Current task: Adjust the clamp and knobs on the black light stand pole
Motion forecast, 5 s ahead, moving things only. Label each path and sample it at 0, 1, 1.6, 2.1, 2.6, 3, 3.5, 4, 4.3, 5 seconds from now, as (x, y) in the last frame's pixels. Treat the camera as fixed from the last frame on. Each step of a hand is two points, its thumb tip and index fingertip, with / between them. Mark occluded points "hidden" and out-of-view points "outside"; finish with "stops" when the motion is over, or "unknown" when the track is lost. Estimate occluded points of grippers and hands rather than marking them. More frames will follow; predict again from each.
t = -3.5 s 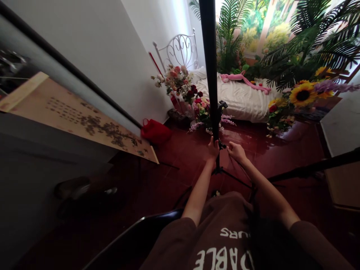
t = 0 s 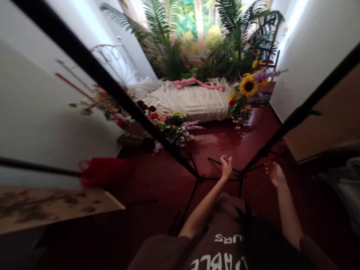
black light stand: (166, 144) (166, 144) (166, 144) (166, 144) (166, 144) (166, 144) (166, 144) (166, 144) (166, 144) (163, 130)
black light stand with hanging plug: (292, 123) (288, 121) (294, 118) (290, 122) (288, 124) (287, 125) (286, 125) (287, 127) (267, 149) (267, 149)
left hand: (230, 158)/(226, 156) (273, 148)/(269, 146) (273, 149)/(270, 145) (273, 151)/(269, 142) (272, 150)/(269, 140) (273, 148)/(271, 145) (272, 148)/(270, 146) (273, 149)/(271, 145) (233, 161)/(237, 163) (182, 155)/(180, 153)
right hand: (273, 163)/(270, 162) (279, 152)/(277, 152) (290, 118)/(297, 111) (278, 129)/(283, 127) (272, 138)/(277, 135) (279, 155)/(277, 152) (278, 149)/(274, 157) (276, 153)/(275, 155) (254, 161)/(248, 159) (201, 157)/(197, 162)

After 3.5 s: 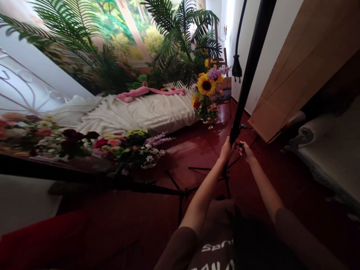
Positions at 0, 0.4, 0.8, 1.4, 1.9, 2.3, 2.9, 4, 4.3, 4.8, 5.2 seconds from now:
black light stand: (115, 182) (115, 182) (115, 182) (96, 164) (98, 163) (94, 163) (94, 162) (86, 162) (85, 163) (85, 167) (91, 161)
black light stand with hanging plug: (238, 118) (239, 119) (228, 145) stops
left hand: (235, 142)/(234, 139) (235, 143)/(233, 139) (203, 166)/(208, 167) (137, 184)/(135, 181) (138, 181)/(134, 178) (138, 182)/(136, 180) (137, 183)/(138, 179) (136, 183)/(136, 182) (136, 183)/(137, 183) (135, 183)/(135, 180) (141, 195)/(142, 189)
right hand: (240, 140)/(239, 149) (240, 145)/(239, 147) (224, 159)/(217, 159) (164, 177)/(159, 185) (144, 183)/(150, 186) (141, 197)/(138, 182) (109, 197)/(116, 191) (141, 188)/(149, 183) (147, 179)/(151, 189) (147, 188)/(156, 183) (192, 177)/(194, 173)

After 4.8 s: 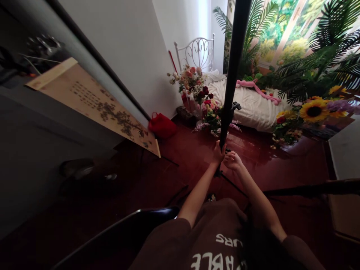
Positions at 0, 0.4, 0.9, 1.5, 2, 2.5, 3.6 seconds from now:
black light stand: (226, 118) (226, 116) (222, 130) stops
black light stand with hanging plug: (315, 190) (315, 190) (315, 190) outside outside outside outside
left hand: (225, 144)/(224, 142) (219, 152)/(219, 149) (268, 167)/(268, 163) (322, 194)/(320, 188) stops
right hand: (228, 153)/(234, 156) (250, 175)/(254, 174) (311, 217)/(310, 217) (333, 199)/(318, 200) (327, 203)/(330, 197) (345, 182)/(341, 182) (330, 203)/(319, 202)

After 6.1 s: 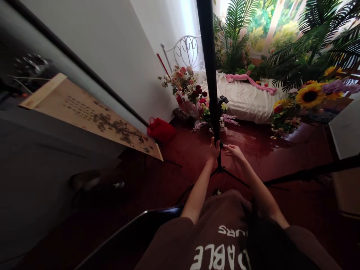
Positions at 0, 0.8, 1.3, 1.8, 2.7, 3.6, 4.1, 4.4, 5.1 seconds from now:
black light stand: (215, 113) (215, 111) (216, 112) (215, 114) (215, 115) (218, 128) stops
black light stand with hanging plug: (312, 173) (312, 173) (312, 173) (312, 173) (312, 173) outside outside outside outside
right hand: (223, 146)/(225, 147) (208, 114)/(216, 103) (210, 133)/(218, 126) (218, 143)/(223, 136) (229, 149)/(228, 149) (329, 184)/(316, 182) (322, 182)/(322, 183) (320, 182)/(324, 181) (327, 160)/(335, 161)

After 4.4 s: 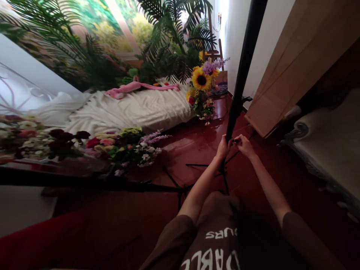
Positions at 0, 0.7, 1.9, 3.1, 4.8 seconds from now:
black light stand: (107, 184) (107, 184) (107, 184) (107, 184) (70, 170)
black light stand with hanging plug: (235, 109) (234, 114) (233, 120) (229, 136) (229, 136)
left hand: (231, 140)/(229, 136) (231, 140)/(228, 135) (232, 140)/(229, 137) (130, 192)/(128, 186) (93, 178)/(90, 174)
right hand: (234, 142)/(236, 140) (224, 128)/(231, 124) (237, 137)/(237, 137) (172, 175)/(169, 179) (142, 192)/(141, 182)

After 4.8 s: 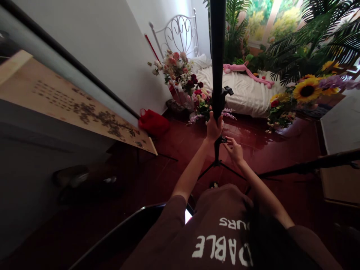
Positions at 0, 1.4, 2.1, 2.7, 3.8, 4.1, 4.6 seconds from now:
black light stand: (217, 105) (217, 117) stops
black light stand with hanging plug: (312, 165) (312, 165) (342, 154) (338, 154) (359, 151) (350, 149) (346, 149)
left hand: (221, 117)/(218, 113) (248, 151)/(242, 140) (316, 172)/(316, 162) (314, 169)/(312, 165) stops
right hand: (223, 144)/(225, 137) (256, 170)/(255, 170) (323, 176)/(317, 176) (324, 175)/(322, 176) (353, 151)/(352, 148) (343, 167)/(347, 160) (319, 179)/(317, 176)

